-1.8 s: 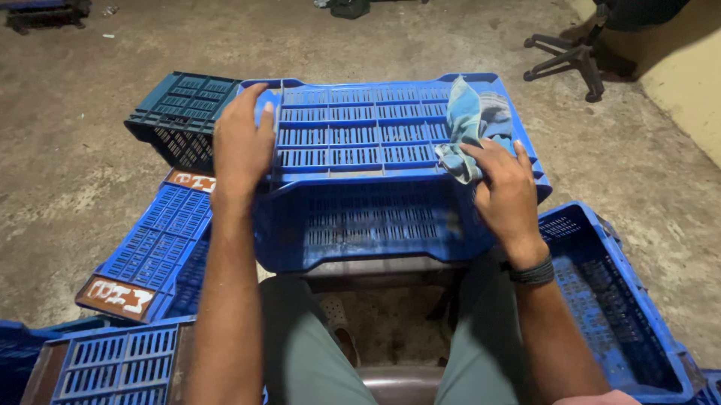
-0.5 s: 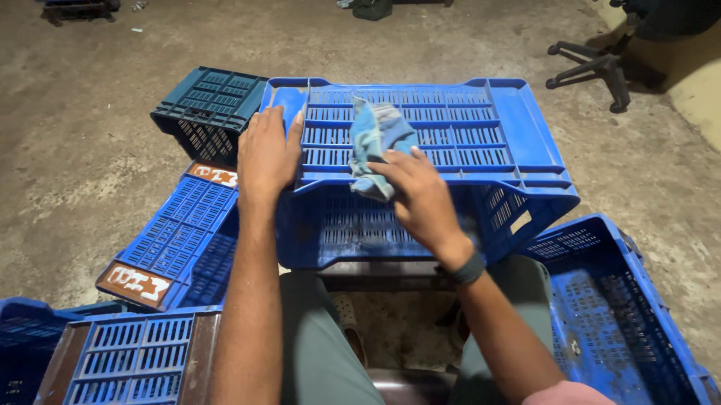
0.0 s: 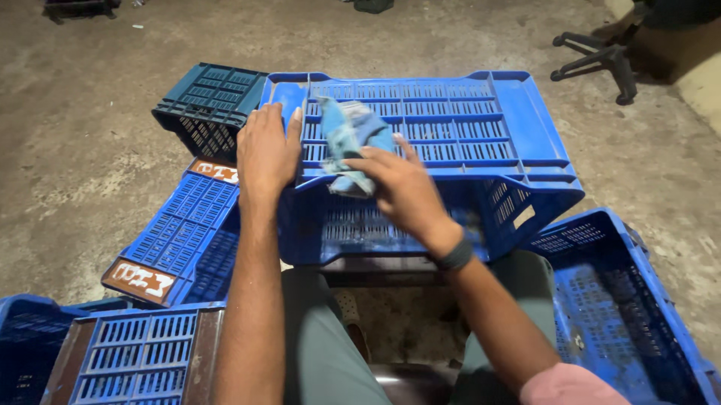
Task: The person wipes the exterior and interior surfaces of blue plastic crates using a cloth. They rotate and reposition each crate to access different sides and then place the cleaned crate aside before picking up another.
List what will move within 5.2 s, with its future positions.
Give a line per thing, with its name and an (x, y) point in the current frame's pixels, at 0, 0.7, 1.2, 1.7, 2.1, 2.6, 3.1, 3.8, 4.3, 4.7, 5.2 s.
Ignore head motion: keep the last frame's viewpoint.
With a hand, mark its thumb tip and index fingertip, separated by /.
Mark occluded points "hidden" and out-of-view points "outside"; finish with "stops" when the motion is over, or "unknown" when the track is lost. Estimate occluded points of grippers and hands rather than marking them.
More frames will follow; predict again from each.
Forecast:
blue plastic crate: (415, 164) (420, 167) (416, 166) (406, 174) (402, 171) (404, 174) (402, 175) (413, 173) (413, 170) stops
light blue cloth: (353, 144) (308, 134) (287, 144) (281, 83) (264, 102) (282, 77) (362, 79) (396, 81) (336, 84) (380, 99) (425, 111)
left hand: (297, 114)/(281, 109) (269, 97)/(278, 111) (228, 95)/(254, 105) (233, 95)/(249, 101) (233, 96)/(242, 97) (234, 98)/(240, 101) (269, 106)/(262, 115) (284, 136)/(277, 112) (282, 136)/(273, 116) (284, 136)/(273, 117) (289, 136)/(277, 115)
right hand: (377, 187)/(347, 162) (311, 182)/(290, 158) (324, 184)/(279, 169) (285, 106)/(279, 95) (275, 163)/(258, 139) (293, 115)/(291, 101) (382, 108)/(374, 96) (437, 111)/(415, 96) (349, 123)/(332, 105) (427, 132)/(399, 116) (441, 165)/(406, 130)

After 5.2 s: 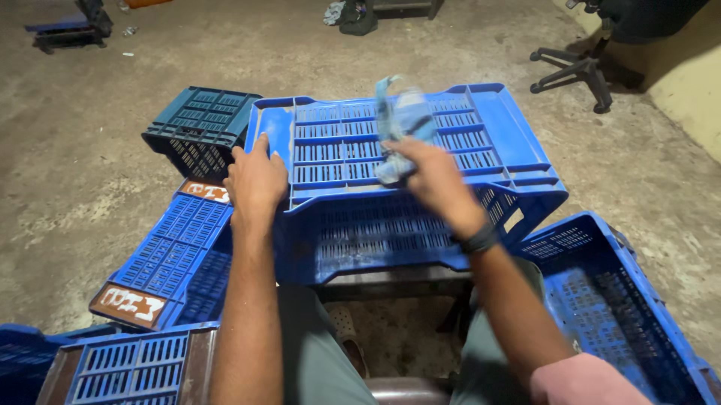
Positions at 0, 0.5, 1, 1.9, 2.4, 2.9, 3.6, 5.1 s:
light blue cloth: (403, 126) (372, 147) (390, 121) (412, 133) (351, 158) (384, 156) (497, 137) (294, 110)
left hand: (274, 155)/(261, 135) (279, 156)/(266, 136) (277, 156)/(266, 137) (279, 155)/(268, 138) (277, 158)/(266, 139) (276, 158)/(265, 140) (291, 155)/(267, 138) (247, 135)/(235, 144)
right hand: (422, 176)/(386, 145) (426, 188)/(399, 168) (388, 165)/(370, 139) (428, 183)/(404, 154) (401, 200)/(376, 181) (417, 220)/(389, 190) (547, 163)/(524, 139) (296, 136)/(283, 112)

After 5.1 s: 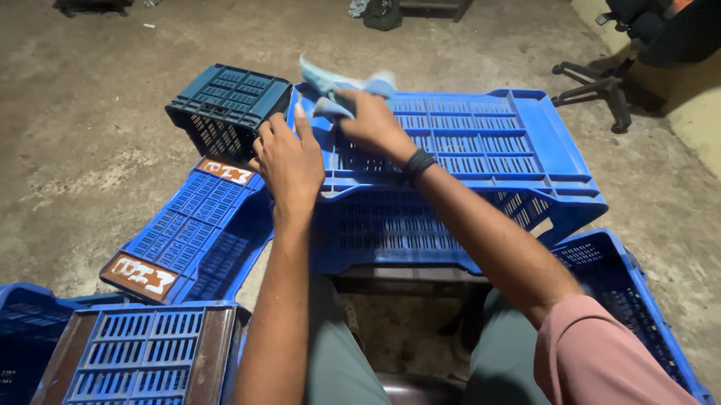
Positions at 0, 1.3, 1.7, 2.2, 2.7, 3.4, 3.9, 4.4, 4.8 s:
light blue cloth: (344, 90) (317, 103) (333, 85) (295, 87) (295, 95) (366, 114) (419, 128) (354, 146) (504, 130)
left hand: (300, 109)/(284, 118) (287, 107)/(287, 117) (278, 104)/(284, 115) (275, 102)/(268, 108) (278, 98)/(245, 99) (278, 102)/(261, 104) (282, 102)/(276, 108) (289, 105)/(290, 112) (298, 105)/(296, 107)
right hand: (342, 116)/(331, 90) (315, 165)/(304, 132) (340, 91)/(330, 73) (305, 104)/(300, 91) (312, 130)/(299, 122) (315, 148)/(324, 139) (430, 143)/(417, 118) (377, 184)/(347, 159) (540, 163)/(510, 139)

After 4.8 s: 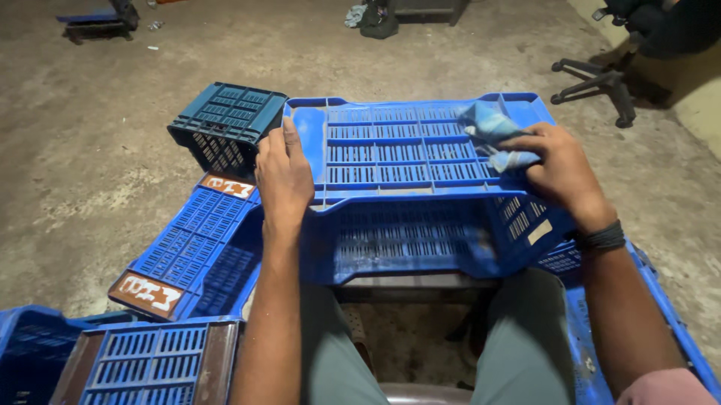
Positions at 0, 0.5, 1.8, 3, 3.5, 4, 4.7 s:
light blue cloth: (496, 135) (377, 128) (346, 106) (339, 94) (487, 91) (393, 126) (446, 146)
left hand: (287, 122)/(287, 123) (346, 136)/(327, 127) (353, 134)/(327, 119) (354, 134)/(313, 106) (354, 134)/(323, 113) (358, 131)/(329, 114) (353, 128)/(325, 116)
right hand: (534, 166)/(502, 143) (374, 175)/(358, 126) (353, 145)/(334, 128) (351, 125)/(342, 114) (492, 109)/(489, 102) (433, 164)/(409, 141) (474, 188)/(447, 167)

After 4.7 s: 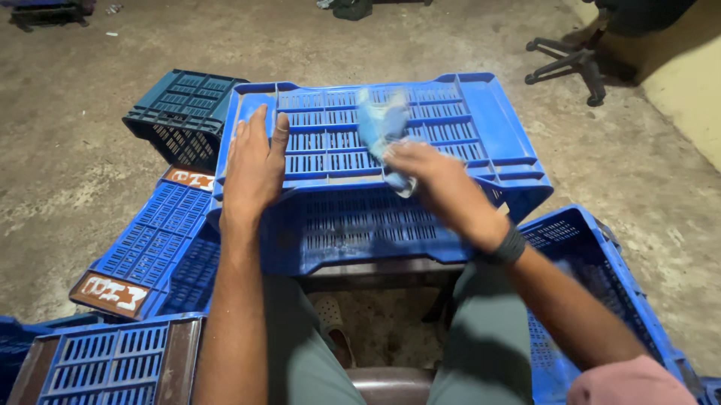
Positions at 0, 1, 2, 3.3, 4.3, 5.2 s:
blue plastic crate: (379, 174) (378, 177) (387, 177) (367, 176) (385, 170) (362, 152)
light blue cloth: (385, 135) (329, 165) (271, 163) (408, 87) (579, 184) (500, 185)
left hand: (283, 119)/(260, 106) (282, 125)/(262, 113) (195, 119)/(216, 105) (214, 112)/(224, 100) (213, 129)/(223, 113) (352, 310)/(355, 301)
right hand: (417, 177)/(387, 157) (358, 204)/(321, 168) (313, 205)/(275, 185) (420, 101)/(415, 96) (623, 229)/(596, 200) (489, 157)/(489, 169)

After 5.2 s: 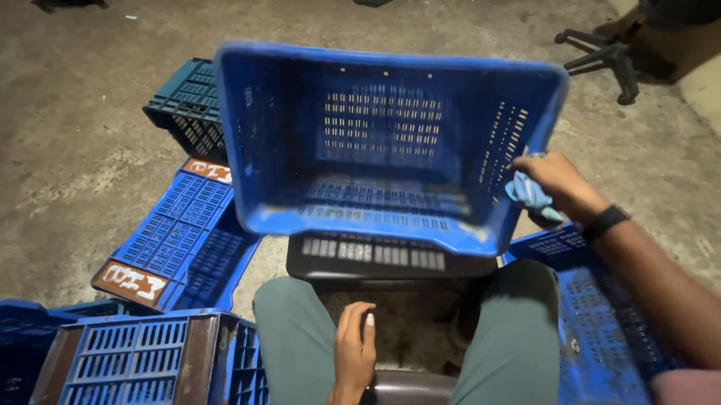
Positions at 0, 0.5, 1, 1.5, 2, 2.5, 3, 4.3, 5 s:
blue plastic crate: (385, 152) (387, 138) (402, 139) (391, 114) (391, 101) (394, 104) (396, 110) (392, 126) (401, 130)
light blue cloth: (531, 195) (496, 207) (484, 196) (553, 157) (485, 63) (486, 131) (495, 184) (414, 206) (445, 135)
left hand: (369, 316)/(371, 307) (398, 283)/(366, 269) (382, 236)/(370, 220) (380, 191)/(379, 192) (381, 184)/(380, 181) (384, 189)/(385, 184) (385, 194)/(386, 190) (380, 204)/(384, 199) (390, 211)/(389, 205)
right hand: (521, 165)/(519, 177) (484, 195)/(482, 199) (468, 192)/(476, 196) (607, 131)/(572, 127) (480, 106)/(476, 59) (487, 175)/(476, 128) (479, 213)/(475, 183) (427, 230)/(407, 217) (437, 151)/(432, 131)

